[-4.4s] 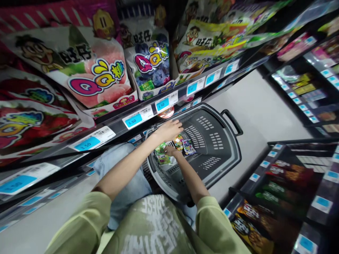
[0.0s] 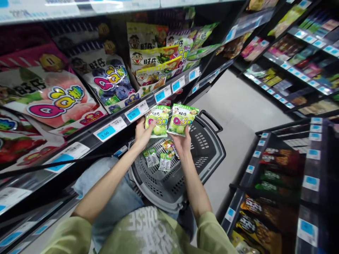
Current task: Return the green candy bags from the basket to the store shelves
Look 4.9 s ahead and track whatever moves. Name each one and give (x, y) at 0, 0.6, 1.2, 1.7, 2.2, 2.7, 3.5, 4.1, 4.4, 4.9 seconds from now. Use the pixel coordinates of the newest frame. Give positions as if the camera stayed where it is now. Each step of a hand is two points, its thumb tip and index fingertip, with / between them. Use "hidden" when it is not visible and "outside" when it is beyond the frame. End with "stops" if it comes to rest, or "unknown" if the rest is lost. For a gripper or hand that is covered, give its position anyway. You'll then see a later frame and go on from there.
green QQ candy bag: (157, 121) (158, 122) (159, 121) (160, 121) (162, 123) (167, 129) (169, 131) (167, 133) (175, 130) (181, 126)
green QQ candy bag: (182, 120) (181, 120) (171, 127) (196, 124) (190, 125) (174, 120) (172, 127) (171, 129) (178, 127) (183, 125)
left hand: (156, 121)/(153, 118) (153, 118)/(153, 119) (164, 125)/(160, 130) (163, 125)/(159, 117) (165, 128)/(151, 109) (169, 130)/(163, 122) (165, 129)/(161, 118) (162, 130)/(159, 123) (164, 116)/(166, 108) (201, 67)/(208, 52)
right hand: (187, 125)/(181, 120) (187, 125)/(182, 120) (168, 132)/(170, 124) (194, 125)/(200, 123) (199, 127)/(197, 121) (179, 126)/(174, 122) (174, 129)/(171, 127) (172, 129)/(169, 126) (174, 130)/(173, 124) (182, 124)/(181, 121)

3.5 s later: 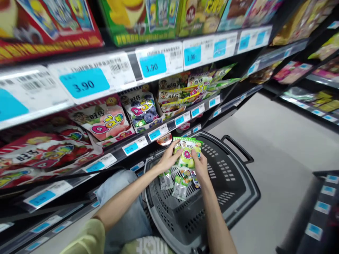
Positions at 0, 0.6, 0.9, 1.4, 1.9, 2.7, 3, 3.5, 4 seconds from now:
green QQ candy bag: (187, 153) (185, 154) (194, 153) (200, 149) (210, 145) (247, 67) (251, 67) (235, 70) (224, 70)
green QQ candy bag: (191, 149) (189, 151) (197, 151) (202, 148) (206, 147) (251, 63) (256, 63) (239, 66) (227, 66)
left hand: (183, 150)/(180, 139) (179, 150)/(177, 143) (183, 138)/(185, 131) (222, 96)/(229, 84) (218, 93)/(216, 86) (213, 95)/(213, 91) stops
right hand: (192, 151)/(189, 149) (190, 152)/(188, 148) (193, 152)/(191, 146) (202, 148)/(200, 144) (211, 147)/(209, 143) (236, 72)/(238, 64) (242, 76)/(245, 66) (229, 76)/(231, 65) (214, 70)/(216, 63)

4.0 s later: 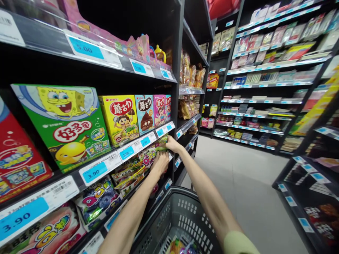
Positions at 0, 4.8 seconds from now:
left hand: (165, 159)/(165, 156) (181, 224)/(184, 220)

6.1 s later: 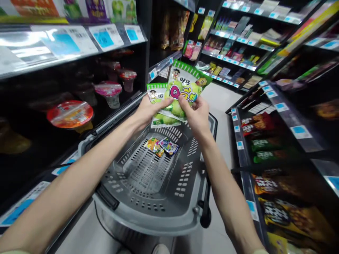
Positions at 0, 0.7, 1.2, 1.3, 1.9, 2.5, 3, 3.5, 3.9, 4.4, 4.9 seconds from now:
green QQ candy bag: (162, 106) (161, 119) (162, 121) (163, 121) (162, 122) (160, 118) (162, 117) (163, 128) (171, 127) (200, 113) (202, 111)
green QQ candy bag: (185, 90) (196, 97) (199, 100) (199, 100) (198, 101) (204, 101) (201, 100) (170, 100) (165, 99) (158, 105) (161, 108)
left hand: (177, 96)/(173, 93) (164, 95)/(167, 102) (164, 98)/(167, 106) (164, 98)/(167, 107) (163, 101)/(165, 110) (160, 98)/(163, 107) (157, 92)/(169, 98) (165, 101)/(171, 111) (161, 98)/(173, 104) (156, 120)/(165, 93) (157, 123)/(168, 92)
right hand: (182, 95)/(181, 89) (194, 105)/(202, 86) (198, 109)/(210, 88) (197, 109)/(209, 89) (196, 110)/(206, 91) (202, 110)/(215, 93) (201, 110)/(198, 98) (169, 125)/(173, 109) (178, 117)/(176, 112) (208, 112)/(209, 111) (208, 112)/(211, 110)

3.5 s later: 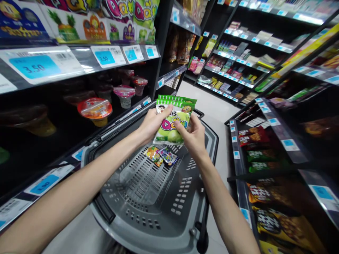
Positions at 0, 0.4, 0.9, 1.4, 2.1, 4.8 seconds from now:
green QQ candy bag: (171, 126) (178, 125) (201, 118) (202, 117) (199, 117) (202, 125)
green QQ candy bag: (179, 104) (175, 103) (169, 107) (172, 109) (172, 111) (199, 122)
left hand: (175, 104)/(178, 113) (174, 101)/(180, 108) (167, 119)/(175, 98) (168, 120)/(178, 98) (167, 121)/(177, 100) (198, 104)/(194, 110)
right hand: (177, 122)/(180, 112) (184, 118)/(182, 114) (207, 117)/(208, 117) (207, 117)/(210, 116) (204, 116)/(205, 114) (209, 115)/(191, 118)

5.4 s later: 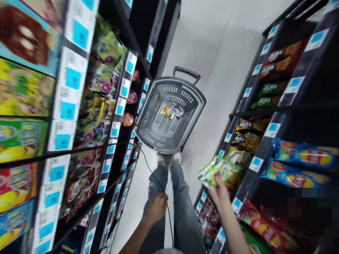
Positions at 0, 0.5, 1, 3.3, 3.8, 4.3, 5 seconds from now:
green QQ candy bag: (218, 173) (185, 184) (227, 142) (124, 69) (118, 67) (120, 68) (119, 55)
green QQ candy bag: (224, 171) (188, 176) (221, 134) (122, 66) (117, 64) (119, 64) (118, 52)
right hand: (213, 174)/(212, 170) (181, 194)/(184, 182) (232, 154)/(218, 140) unknown

